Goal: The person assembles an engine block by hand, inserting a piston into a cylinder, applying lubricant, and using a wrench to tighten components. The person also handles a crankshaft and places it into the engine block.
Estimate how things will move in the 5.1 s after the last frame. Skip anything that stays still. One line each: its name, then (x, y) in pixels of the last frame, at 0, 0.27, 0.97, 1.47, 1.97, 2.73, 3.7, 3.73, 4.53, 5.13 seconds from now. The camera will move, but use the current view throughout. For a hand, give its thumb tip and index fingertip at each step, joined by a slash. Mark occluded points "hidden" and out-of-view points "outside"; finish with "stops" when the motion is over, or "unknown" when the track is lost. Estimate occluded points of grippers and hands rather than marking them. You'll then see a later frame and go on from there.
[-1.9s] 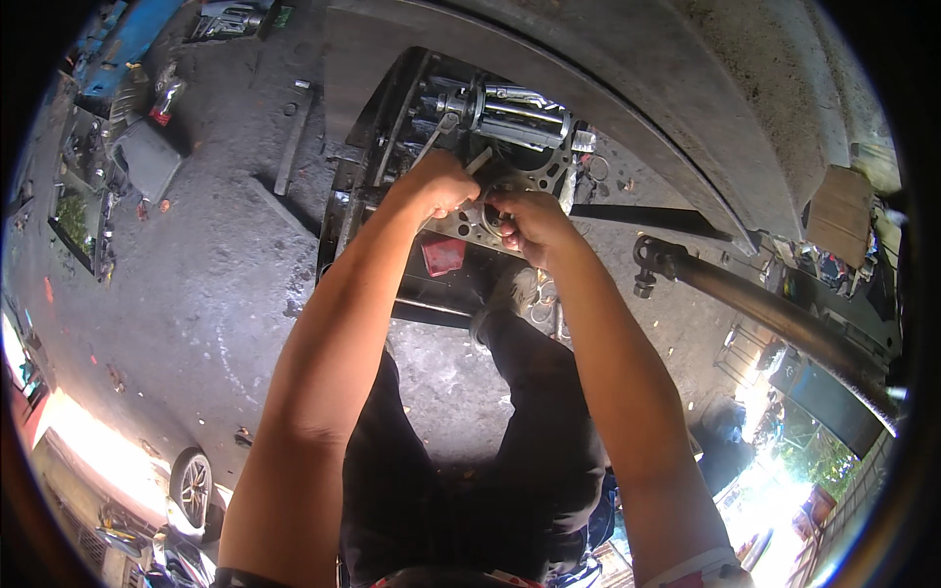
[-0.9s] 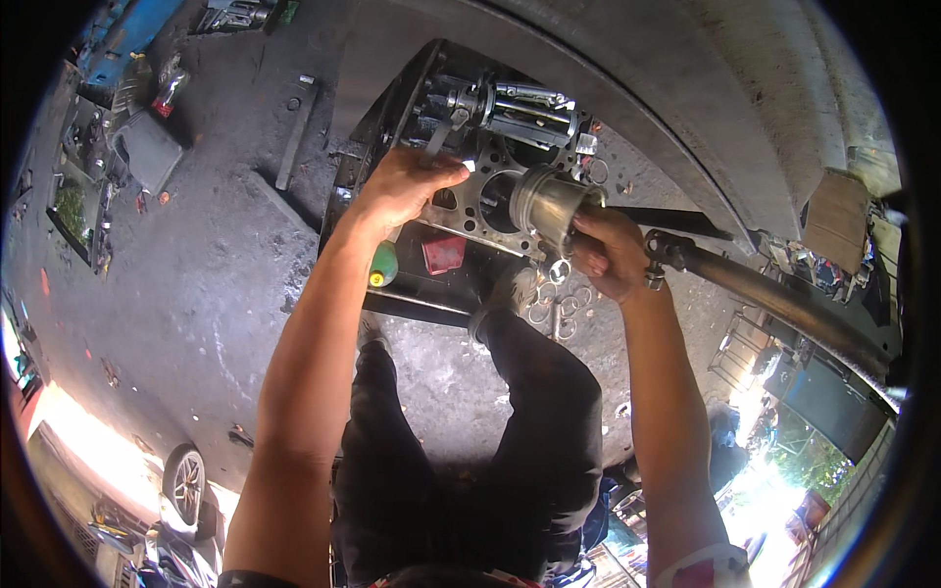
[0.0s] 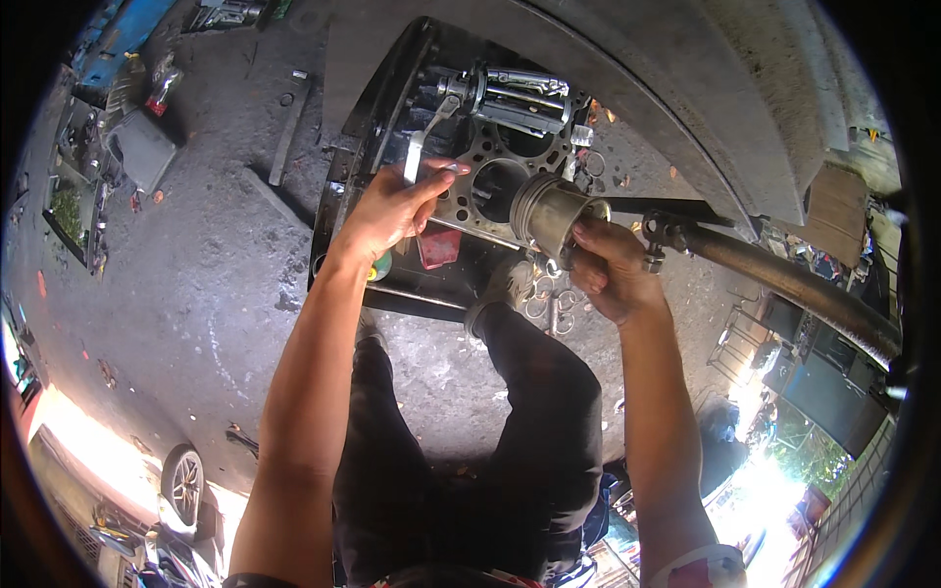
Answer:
metal piston: (557, 215) (552, 221) (542, 197) (554, 208) (544, 199) (531, 205) (495, 194) (495, 194) (530, 204) (508, 193)
steel feeler gauge with fanned blades: (413, 165) (417, 163) (429, 237) (455, 273) (411, 249) (462, 150) (468, 145) (468, 145) (444, 159) (469, 188)
left hand: (451, 178)/(457, 181) (458, 168)/(459, 181) (436, 227)/(449, 221) (475, 278)/(484, 273) (444, 244)/(438, 232) (472, 180)/(464, 171) (463, 178)/(458, 170) (464, 178)/(459, 170) (457, 177)/(454, 182) (475, 178)/(461, 183)
right hand: (582, 227)/(571, 227) (562, 222)/(557, 232) (534, 212)/(539, 201) (475, 256)/(478, 272) (578, 185)/(568, 191) (538, 181)/(530, 186) (502, 168)/(492, 173) (500, 169)/(491, 174) (556, 184)/(542, 192) (519, 171)/(509, 175)

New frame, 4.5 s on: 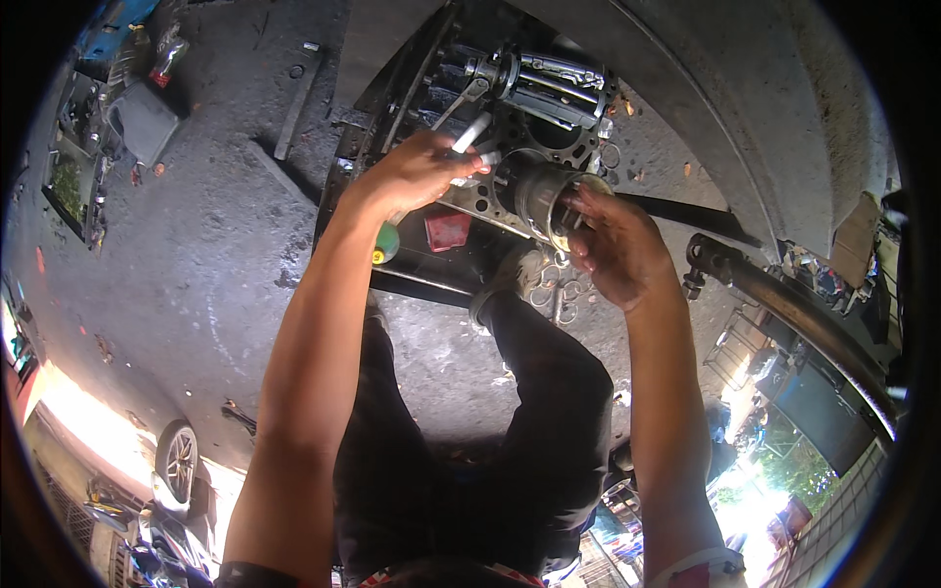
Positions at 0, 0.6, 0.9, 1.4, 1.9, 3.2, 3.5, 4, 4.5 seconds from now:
metal piston: (559, 203) (534, 187) (521, 184) (522, 184) (567, 193) (590, 222) (588, 219) (559, 208) (534, 188)
steel feeler gauge with fanned blades: (466, 144) (489, 176) (487, 170) (489, 172) (443, 131) (406, 175) (443, 159) (493, 141) (488, 176)
left hand: (479, 165)/(475, 170) (496, 166)/(481, 171) (501, 166)/(485, 173) (499, 168)/(486, 173) (480, 156)/(473, 159) (452, 172)/(447, 179) (475, 178)/(470, 176) (479, 178)/(471, 169) (498, 167)/(487, 171)
right hand: (587, 184)/(570, 190) (547, 164)/(534, 167) (539, 160)/(528, 164) (525, 163)/(519, 170) (612, 190)/(596, 200) (659, 236)/(639, 246) (639, 220)/(615, 223) (570, 194)/(557, 194) (545, 166)/(535, 170)

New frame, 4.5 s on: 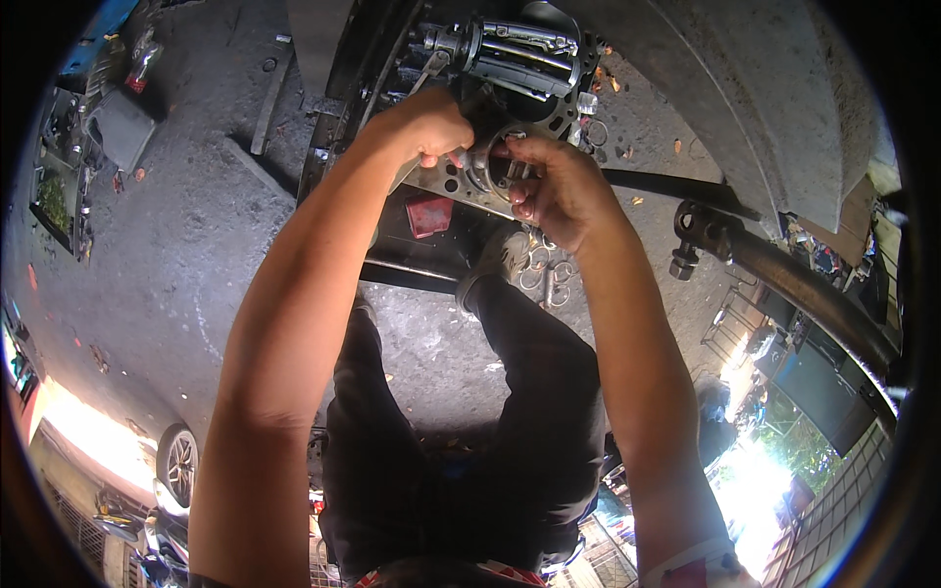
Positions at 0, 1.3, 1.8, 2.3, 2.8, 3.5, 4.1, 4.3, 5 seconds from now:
metal piston: (503, 163) (489, 161) (535, 169) (499, 161) (494, 162) (489, 157) (544, 173) (571, 183) (527, 178)
steel feeler gauge with fanned blades: (459, 154) (459, 157) (457, 152) (455, 151) (458, 151) (461, 153) (361, 219) (392, 187) (465, 147)
left hand: (469, 144)/(458, 149) (465, 145)/(454, 151) (464, 144)/(453, 148) (473, 143)/(460, 150) (465, 144)/(453, 151) (473, 141)/(456, 147) (372, 190)/(381, 202) (388, 191)/(398, 195) (465, 152)/(461, 152)
right hand: (516, 140)/(506, 145) (479, 146)/(477, 146) (548, 153)/(539, 158) (510, 146)/(501, 144) (495, 147)/(488, 148) (481, 146)/(476, 146) (581, 165)/(568, 172) (620, 192)/(598, 187) (542, 165)/(530, 164)

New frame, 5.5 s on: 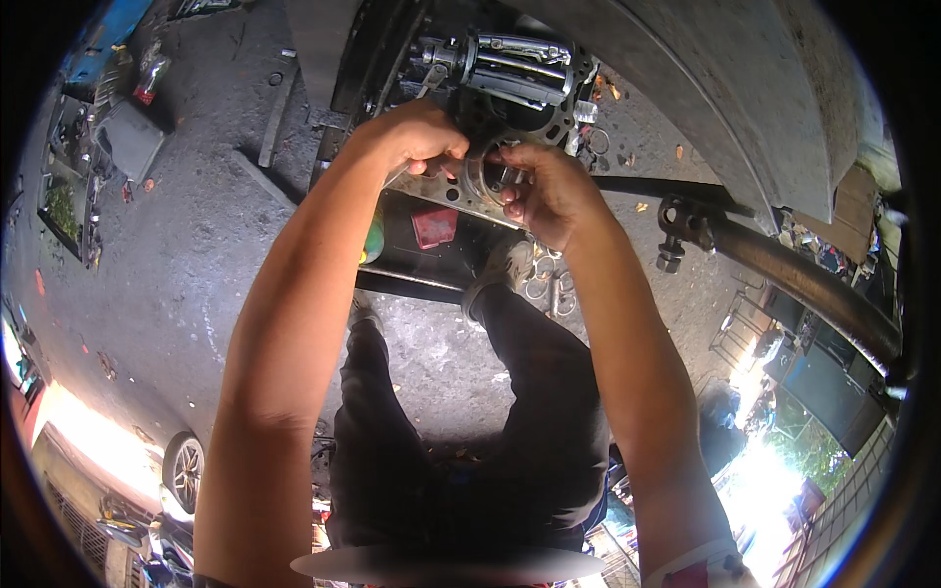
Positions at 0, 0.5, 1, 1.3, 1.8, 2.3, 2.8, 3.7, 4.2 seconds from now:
metal piston: (496, 171) (493, 170) (484, 165) (490, 166) (581, 243) (634, 268) (558, 321) (521, 303) (533, 309)
steel feeler gauge with fanned blades: (400, 172) (399, 172) (401, 170) (365, 209) (333, 348) (352, 379) (450, 382) (502, 322) (575, 329)
left hand: (464, 151)/(455, 162) (469, 151)/(460, 160) (471, 151)/(461, 159) (428, 155)/(428, 160) (337, 300)/(347, 296) (362, 327)/(367, 322) (453, 339)/(454, 334) (510, 297)/(506, 295) (593, 321)/(591, 305)
right hand: (507, 151)/(499, 153) (492, 155)/(485, 153) (482, 156)/(476, 158) (488, 156)/(481, 157) (646, 275)/(602, 239) (663, 324)/(641, 288) (546, 332)/(550, 332) (514, 305)/(517, 299) (556, 344)/(563, 336)

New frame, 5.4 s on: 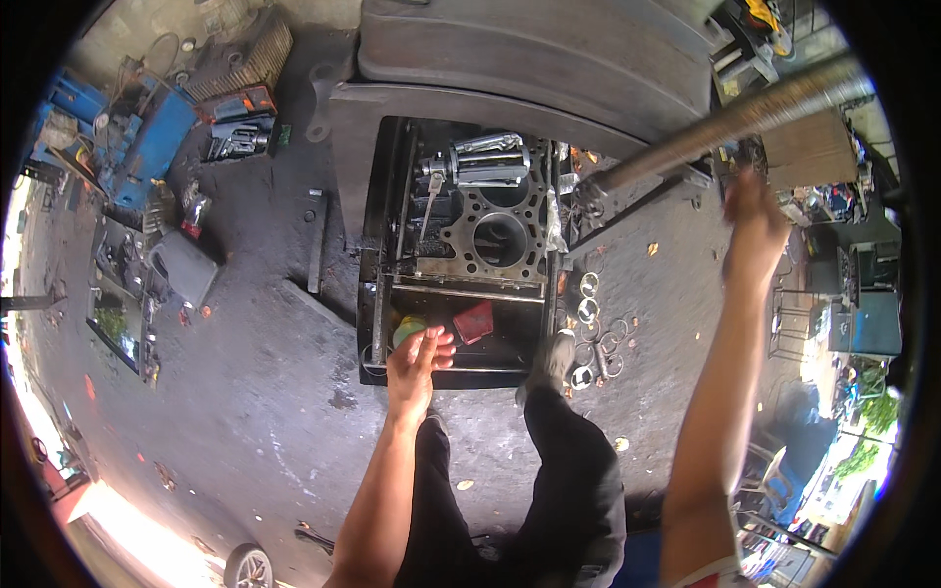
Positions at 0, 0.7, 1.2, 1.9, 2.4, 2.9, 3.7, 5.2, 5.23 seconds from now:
cylinder hone with long metal handle: (482, 163) (482, 163) (500, 179) (505, 201) (517, 221) stops
left hand: (434, 329)/(443, 326) (471, 194)/(464, 190) (490, 197)/(478, 182) (491, 237)/(484, 208) (503, 252)/(493, 210) (503, 248)/(500, 204) stops
right hand: (735, 169)/(721, 177) (495, 187)/(475, 142) (504, 208)/(494, 162) (502, 251)/(502, 190) (508, 279)/(508, 256) (508, 274)/(513, 197) stops

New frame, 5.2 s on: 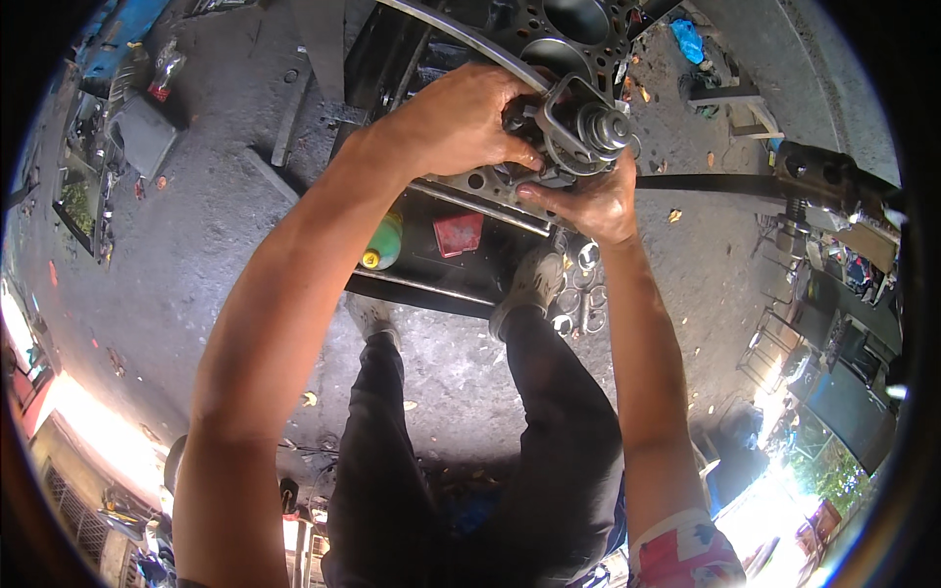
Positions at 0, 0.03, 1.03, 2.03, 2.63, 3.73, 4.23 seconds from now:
cylinder hone with long metal handle: (576, 132) (576, 133) (575, 153) (571, 153) (563, 146) (553, 148) (571, 159)
left hand: (531, 158)/(554, 100) (533, 158)/(556, 101) (536, 170)/(552, 113) (526, 168)/(550, 105) (520, 167)/(532, 105) (476, 30)/(523, 61) (625, 30)/(571, 108)
right hand: (523, 199)/(564, 107) (524, 198)/(563, 108) (525, 209)/(585, 102) (520, 207)/(571, 110) stops

